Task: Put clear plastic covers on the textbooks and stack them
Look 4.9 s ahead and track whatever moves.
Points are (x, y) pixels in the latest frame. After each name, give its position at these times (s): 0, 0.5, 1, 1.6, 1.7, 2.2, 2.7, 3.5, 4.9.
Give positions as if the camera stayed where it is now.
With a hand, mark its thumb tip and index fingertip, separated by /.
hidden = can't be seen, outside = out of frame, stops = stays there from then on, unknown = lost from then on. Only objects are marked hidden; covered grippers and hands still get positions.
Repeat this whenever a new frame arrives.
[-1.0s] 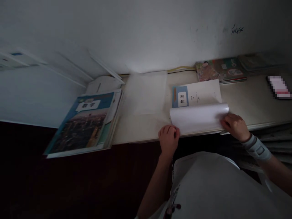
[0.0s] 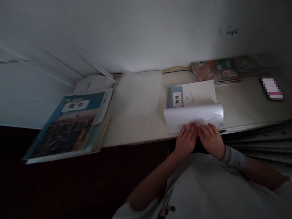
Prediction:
blue physics textbook in clear cover: (193, 108) (192, 109) (193, 110) (193, 97) (193, 98) (192, 102) (198, 87) (206, 91) (214, 70)
left hand: (195, 137)/(199, 128) (177, 140)/(181, 133) (165, 134)/(171, 134) (161, 84)/(164, 84) (166, 83)/(169, 85) (189, 85)/(187, 89) (179, 64)/(176, 58) (190, 88)/(192, 90) (206, 86)/(206, 78)
right hand: (199, 136)/(194, 131) (226, 133)/(218, 129) (221, 131)/(220, 130) (217, 79)/(216, 81) (210, 77)/(211, 81) (206, 83)/(204, 85) (198, 70)/(199, 71) (219, 99)/(217, 96) (234, 68)/(229, 78)

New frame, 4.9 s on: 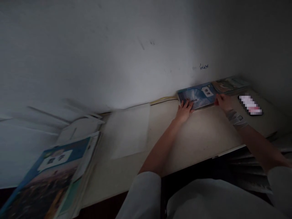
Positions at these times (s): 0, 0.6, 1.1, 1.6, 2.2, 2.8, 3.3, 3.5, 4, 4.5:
clear plastic book cover: (129, 131) (129, 131) (129, 131) (129, 131) (129, 131) (129, 131) (133, 132) (132, 132) (139, 134) (182, 147)
left hand: (194, 110)/(193, 103) (195, 104)/(191, 99) (194, 103)/(188, 97) (190, 95)/(183, 91) (199, 100)/(193, 95) (160, 103)/(153, 95) (152, 148)/(145, 140) (148, 147)/(148, 141) (140, 146)/(139, 153) (152, 165)/(164, 166)
right hand: (214, 93)/(213, 101) (203, 99)/(203, 93) (205, 98)/(205, 94) (203, 97)/(204, 94) (200, 98)/(201, 91) (203, 80)/(202, 73) (149, 141)/(150, 135) (145, 142)/(147, 136) (154, 125)/(155, 131) (191, 134)/(192, 132)

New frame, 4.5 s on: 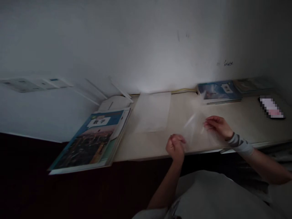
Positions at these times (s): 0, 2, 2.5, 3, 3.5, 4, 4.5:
blue math textbook with cityscape: (89, 139) (88, 142) (83, 134) (155, 123) (182, 127) (185, 124) (184, 125)
clear plastic book cover: (198, 131) hidden hidden (203, 126) stops
left hand: (173, 138)/(181, 142) (110, 143)/(103, 141) (86, 134)/(80, 133) (135, 123)/(129, 119) (178, 127)/(178, 123) (182, 128)/(182, 126) (180, 129)/(181, 131)

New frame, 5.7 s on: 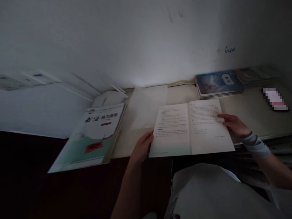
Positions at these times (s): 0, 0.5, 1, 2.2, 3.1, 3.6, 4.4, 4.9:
blue math textbook with cityscape: (190, 128) (188, 127) (182, 128) (185, 128) (186, 129) (186, 129) (188, 129) (187, 125)
clear plastic book cover: (200, 123) (200, 123) (206, 127) (215, 124) (216, 124) (216, 124) (221, 124) (222, 123)
left hand: (156, 135)/(156, 132) (175, 129)/(173, 114) (188, 140)/(190, 121) (196, 136)/(198, 127) (195, 136)/(198, 129) (195, 136)/(199, 129) (208, 161)/(212, 141) (206, 145)/(210, 137)
right hand: (222, 123)/(216, 117) (209, 110)/(208, 110) (198, 116)/(199, 119) (219, 122)/(217, 119) (217, 121)/(216, 116) (221, 118)/(219, 121) (222, 121)/(218, 121) (222, 128)/(219, 125)

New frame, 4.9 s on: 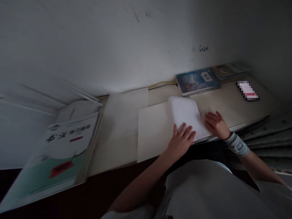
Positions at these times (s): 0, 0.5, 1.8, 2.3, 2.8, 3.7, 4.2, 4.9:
left hand: (192, 142)/(196, 134) (196, 142)/(201, 138) (186, 143)/(191, 137) (192, 139)/(197, 133) (190, 139)/(196, 134) (193, 137)/(197, 131) (193, 137)/(197, 131) (195, 135)/(197, 129)
right hand: (206, 124)/(203, 121) (207, 147)/(205, 128) (205, 130)/(205, 122) (206, 126)/(206, 128) (205, 127)/(205, 121) (207, 125)/(205, 121) (205, 123)/(206, 121) (207, 122)/(203, 119)

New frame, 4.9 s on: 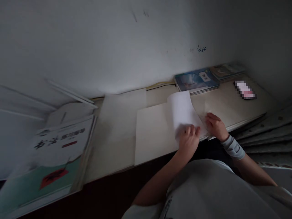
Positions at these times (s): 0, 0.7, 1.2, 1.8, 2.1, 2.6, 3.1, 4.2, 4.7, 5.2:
blue math textbook with cityscape: (171, 127) (175, 128) (176, 128) (176, 129) (177, 128) (177, 127) (180, 125) (163, 130) (164, 132) (165, 134)
clear plastic book cover: (201, 114) (203, 117) (204, 117) (205, 118) (206, 118) (212, 115) (213, 112) (158, 132) (161, 133) (163, 136)
left hand: (196, 134)/(198, 128) (207, 145)/(207, 138) (192, 96)/(191, 96) (194, 99)/(194, 102) (197, 99)/(197, 101) (192, 98)/(187, 99) (191, 97)/(190, 89) unknown
right hand: (207, 120)/(203, 118) (203, 122)/(205, 112) (203, 120)/(203, 111) (202, 101)/(202, 102) (202, 101)/(201, 103) (214, 107)/(213, 105) (215, 113)/(216, 117) (162, 139)/(158, 123) (158, 106)/(157, 103) (150, 106)/(156, 107)

